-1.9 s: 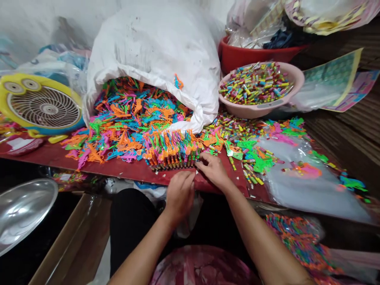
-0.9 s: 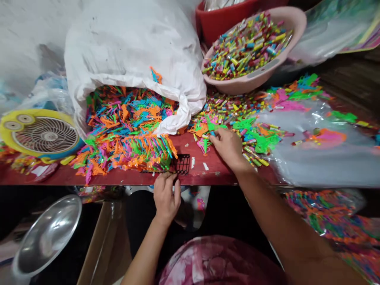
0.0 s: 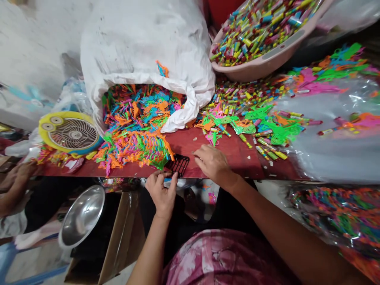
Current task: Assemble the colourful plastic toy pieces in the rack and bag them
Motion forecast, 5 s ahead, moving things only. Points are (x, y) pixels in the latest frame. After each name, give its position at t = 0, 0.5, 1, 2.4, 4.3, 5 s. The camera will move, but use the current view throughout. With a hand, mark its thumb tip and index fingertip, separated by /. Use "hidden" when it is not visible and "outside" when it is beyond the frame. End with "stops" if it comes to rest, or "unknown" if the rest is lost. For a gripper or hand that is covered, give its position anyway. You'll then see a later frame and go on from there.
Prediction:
black rack filled with colourful toy guns: (148, 154) (148, 154) (161, 144) (172, 140) stops
bunch of pink and green toy guns: (213, 137) (213, 137) (213, 137) (213, 137) hidden (191, 169)
left hand: (175, 174)/(171, 176) (170, 172)/(148, 166) (175, 167)/(174, 158) unknown
right hand: (196, 157)/(194, 159) (178, 158)/(175, 158) (185, 155)/(186, 158) (212, 144)/(212, 140) (209, 145)/(210, 146) (192, 161)/(197, 148)

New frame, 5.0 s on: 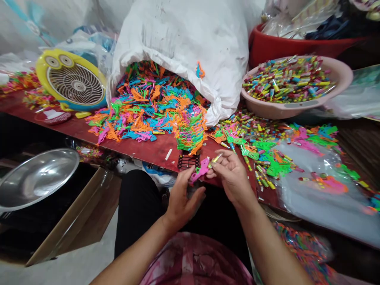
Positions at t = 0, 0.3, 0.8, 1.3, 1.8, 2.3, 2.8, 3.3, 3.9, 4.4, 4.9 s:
bunch of pink and green toy guns: (203, 169) (199, 173) (200, 166) (217, 155) (215, 154) (206, 166) (202, 151) (199, 152) (201, 153) (204, 153) (200, 153)
left hand: (202, 189)/(199, 169) (191, 182)/(197, 174) (191, 175)/(186, 158) (186, 160)/(182, 152) (186, 161)/(182, 153) (186, 161)/(182, 153) (186, 161)/(182, 152) (185, 160)/(183, 152) (183, 160)/(182, 152) (182, 162)/(181, 152) (182, 163)/(182, 153)
right hand: (213, 162)/(217, 153) (212, 168)/(210, 162) (213, 169)/(210, 171) (214, 161)/(213, 163) (202, 157)/(203, 159) (202, 165)/(197, 160) (198, 157)/(198, 155) (195, 158)/(195, 157) stops

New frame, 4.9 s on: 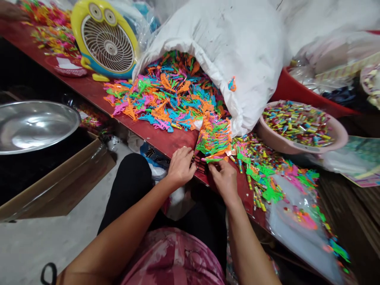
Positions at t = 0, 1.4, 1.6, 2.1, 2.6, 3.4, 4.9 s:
left hand: (195, 163)/(196, 153) (194, 163)/(196, 153) (194, 165)/(195, 153) (193, 166)/(196, 154) (191, 167)/(195, 155) (189, 168)/(192, 157) (236, 208)/(242, 204)

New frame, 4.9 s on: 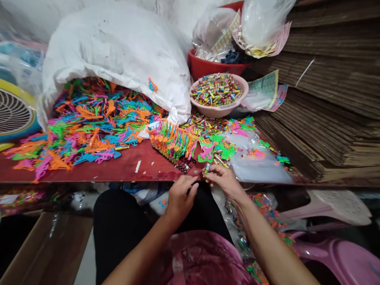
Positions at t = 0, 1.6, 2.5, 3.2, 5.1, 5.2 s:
black rack filled with colourful toy guns: (174, 146) (175, 148) (173, 154) (173, 154) hidden (165, 146)
bunch of pink and green toy guns: (208, 152) (206, 167) (200, 159) (202, 154) hidden hidden
left hand: (196, 185)/(200, 179) (164, 157)/(152, 141) (167, 169)/(154, 161) (168, 170)/(156, 161) unknown
right hand: (205, 175)/(206, 173) (195, 174)/(199, 182) (196, 168)/(198, 175) (197, 166)/(199, 174) (218, 164)/(215, 164) (217, 160)/(214, 160)

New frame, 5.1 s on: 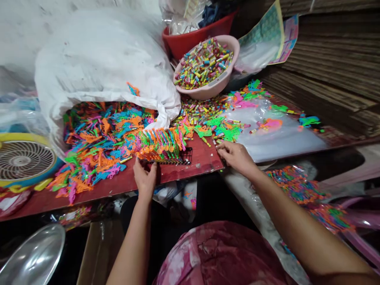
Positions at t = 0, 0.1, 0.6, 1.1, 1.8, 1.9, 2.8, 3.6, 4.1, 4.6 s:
black rack filled with colourful toy guns: hidden (162, 148) (163, 147) (161, 148) (159, 147) (153, 147) (143, 154) (145, 152) stops
bunch of orange and green toy guns: (204, 133) (204, 133) (204, 133) (205, 133) (187, 137) (186, 138) (165, 156) (151, 161) (149, 166) (155, 161)
right hand: (220, 151)/(216, 152) (217, 147)/(215, 148) (206, 142)/(207, 141) (215, 148)/(212, 146) (193, 149)/(192, 149) (192, 150)/(190, 151) (166, 164)/(166, 163) (156, 166)/(159, 168) (154, 170)/(159, 173) (157, 167)/(163, 171)

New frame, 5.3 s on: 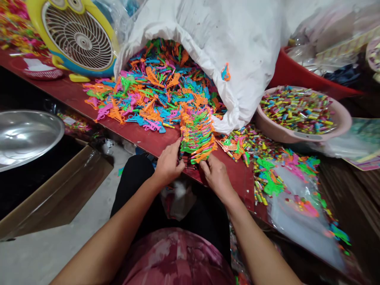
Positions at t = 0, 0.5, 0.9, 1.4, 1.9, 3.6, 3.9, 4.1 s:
black rack filled with colourful toy guns: (197, 137) (196, 137) (195, 138) (197, 130) (200, 129) (227, 156) (227, 158) (227, 160)
bunch of orange and green toy guns: hidden hidden hidden hidden hidden (271, 216) (276, 205) (275, 199)
left hand: (181, 161)/(181, 140) (178, 160)/(184, 140) (179, 160)/(182, 141) (209, 158)/(208, 152) (211, 160)/(210, 153) (204, 159)/(200, 135) unknown
right hand: (201, 161)/(200, 163) (201, 161)/(200, 163) (199, 161)/(199, 162) (198, 161)/(196, 161) (201, 164)/(198, 161) (257, 206)/(251, 204) (258, 204)/(255, 215) (259, 200)/(256, 213)

